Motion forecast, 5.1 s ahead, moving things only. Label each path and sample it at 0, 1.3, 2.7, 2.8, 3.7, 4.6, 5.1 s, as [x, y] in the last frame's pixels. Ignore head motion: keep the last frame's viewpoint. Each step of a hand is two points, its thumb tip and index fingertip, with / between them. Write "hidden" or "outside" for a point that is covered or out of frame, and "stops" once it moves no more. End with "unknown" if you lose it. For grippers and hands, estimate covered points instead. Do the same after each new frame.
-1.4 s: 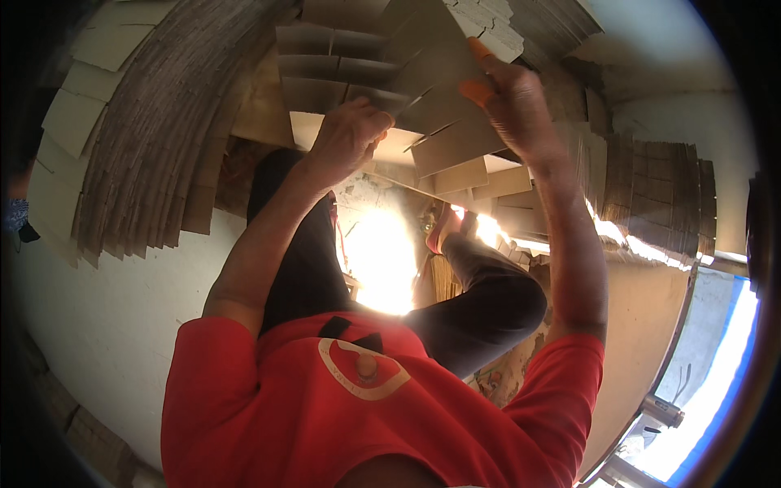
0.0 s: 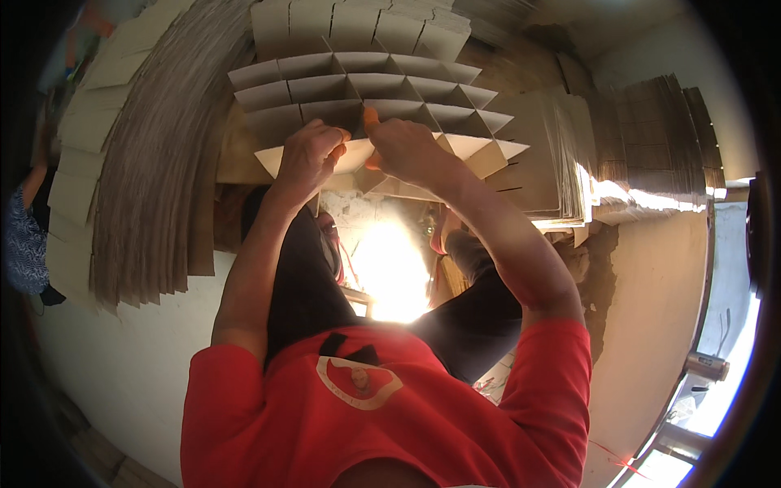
cardboard divider grid: [372, 112] [374, 113] [331, 141] [330, 140] [355, 109] [246, 35] [83, 132]
short slotted cardboard sheet: [527, 152] [534, 66] [306, 79] [306, 79] [299, 99] hidden hidden
left hand: [341, 147]/[345, 136] [301, 148]/[291, 127] [307, 143]/[309, 133] [307, 142]/[310, 132] [317, 144]/[316, 97] [291, 74]/[298, 56] [105, 133]/[100, 118]
right hand: [372, 158]/[379, 142] [560, 105]/[580, 89] [355, 83]/[349, 51] [355, 83]/[346, 54] [405, 54]/[437, 24] [512, 103]/[541, 76] [543, 178]/[563, 166]

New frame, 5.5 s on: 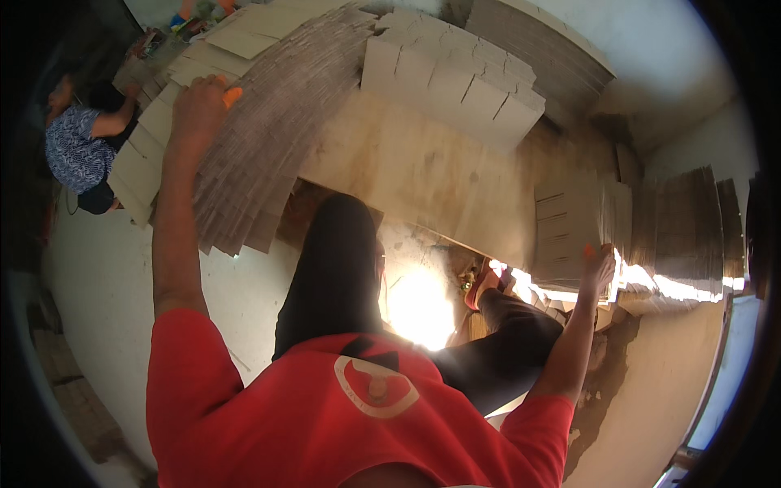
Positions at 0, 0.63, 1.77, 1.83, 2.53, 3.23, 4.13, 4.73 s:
short slotted cardboard sheet: [570, 229] [578, 158] [567, 120] [568, 122] [562, 134] [552, 135] [552, 125] [550, 117]
long slotted cardboard strip: [445, 95] [445, 95] [458, 94] [460, 95] [471, 124] [465, 139] [470, 172] [474, 168]
left hand: [226, 94]/[219, 81] [444, 108]/[451, 83] [480, 84]/[487, 82] [482, 85]/[490, 84] [484, 129]/[490, 132] [493, 150]/[496, 151] [502, 125]/[504, 100] [476, 94]/[483, 92]
right hand: [590, 247]/[599, 254] [619, 204]/[623, 202] [586, 164]/[605, 156] [586, 164]/[606, 156] [573, 168]/[595, 152] [557, 176]/[582, 152] [545, 193]/[566, 164] [549, 186]/[572, 151]

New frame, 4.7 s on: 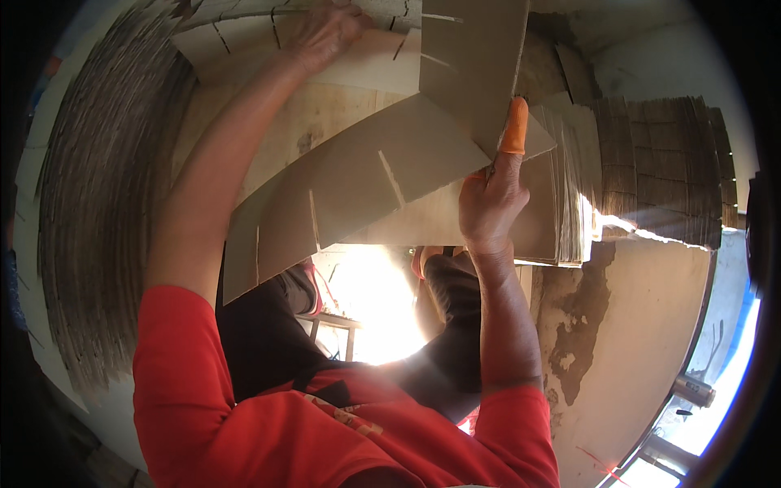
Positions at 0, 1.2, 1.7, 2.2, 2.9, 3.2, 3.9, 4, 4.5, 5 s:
short slotted cardboard sheet: [472, 63] [449, 77] [441, 53] [454, 54] [455, 66] [454, 70] [445, 57] [446, 59] [440, 60] [448, 66]
long slotted cardboard strip: [354, 181] [354, 178] [347, 201] [355, 210] [358, 205] [358, 199] [353, 208] [354, 209] [348, 214] [353, 216]
long slotted cardboard strip: [317, 51] [348, 107] [328, 142] [338, 146] [348, 160] [351, 162] [342, 166] [341, 167] [335, 171] [342, 180]
long slotted cardboard strip: hidden [309, 48] [309, 48] [309, 46] [326, 77] [331, 74] [338, 125] [339, 125] [331, 129] [340, 133]
long slotted cardboard strip: hidden hidden hidden hidden [296, 42] [296, 42] [296, 42] [296, 42] [285, 45] [296, 63]
left hand: [348, 34]/[358, 28] [398, 96]/[409, 91] [349, 27]/[353, 1] [338, 19]/[348, 11] [373, 44]/[382, 40] [385, 51]/[398, 48] [349, 25]/outside [348, 26]/[359, 2] [349, 19]/[359, 12] [364, 22]/[374, 17]
right hand: [485, 158]/[519, 107] [474, 165]/[477, 115] [477, 177]/[494, 117] [488, 175]/[506, 113] [487, 183]/[501, 123] [482, 180]/[492, 127] [474, 183]/[485, 127] [476, 185]/[485, 128] [474, 188]/[481, 127] [479, 189]/[487, 135]

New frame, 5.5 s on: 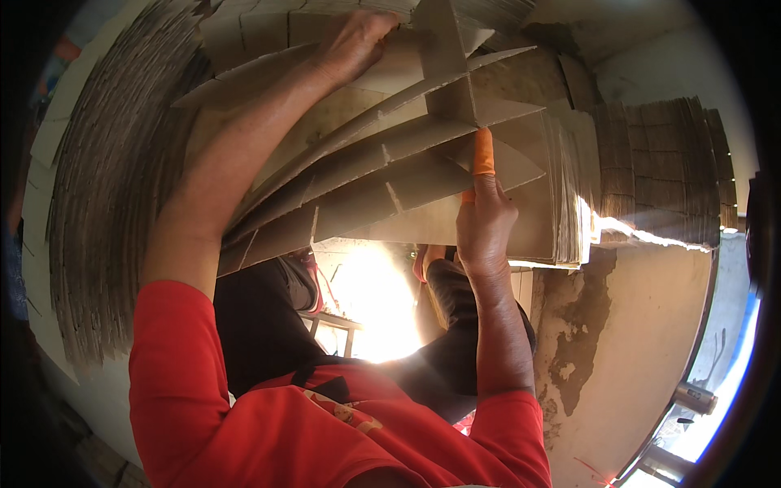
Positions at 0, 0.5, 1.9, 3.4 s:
short slotted cardboard sheet: [449, 83] [456, 86] [455, 94] [453, 141]
long slotted cardboard strip: [332, 66] [340, 69] [351, 90] [349, 124]
left hand: [381, 37]/[385, 28] [379, 42]/[388, 34] [382, 55]/[387, 48] [285, 132]/[289, 111]
right hand: [475, 186]/[483, 137] [483, 194]/[493, 141] [479, 192]/[491, 146] [550, 203]/[570, 185]

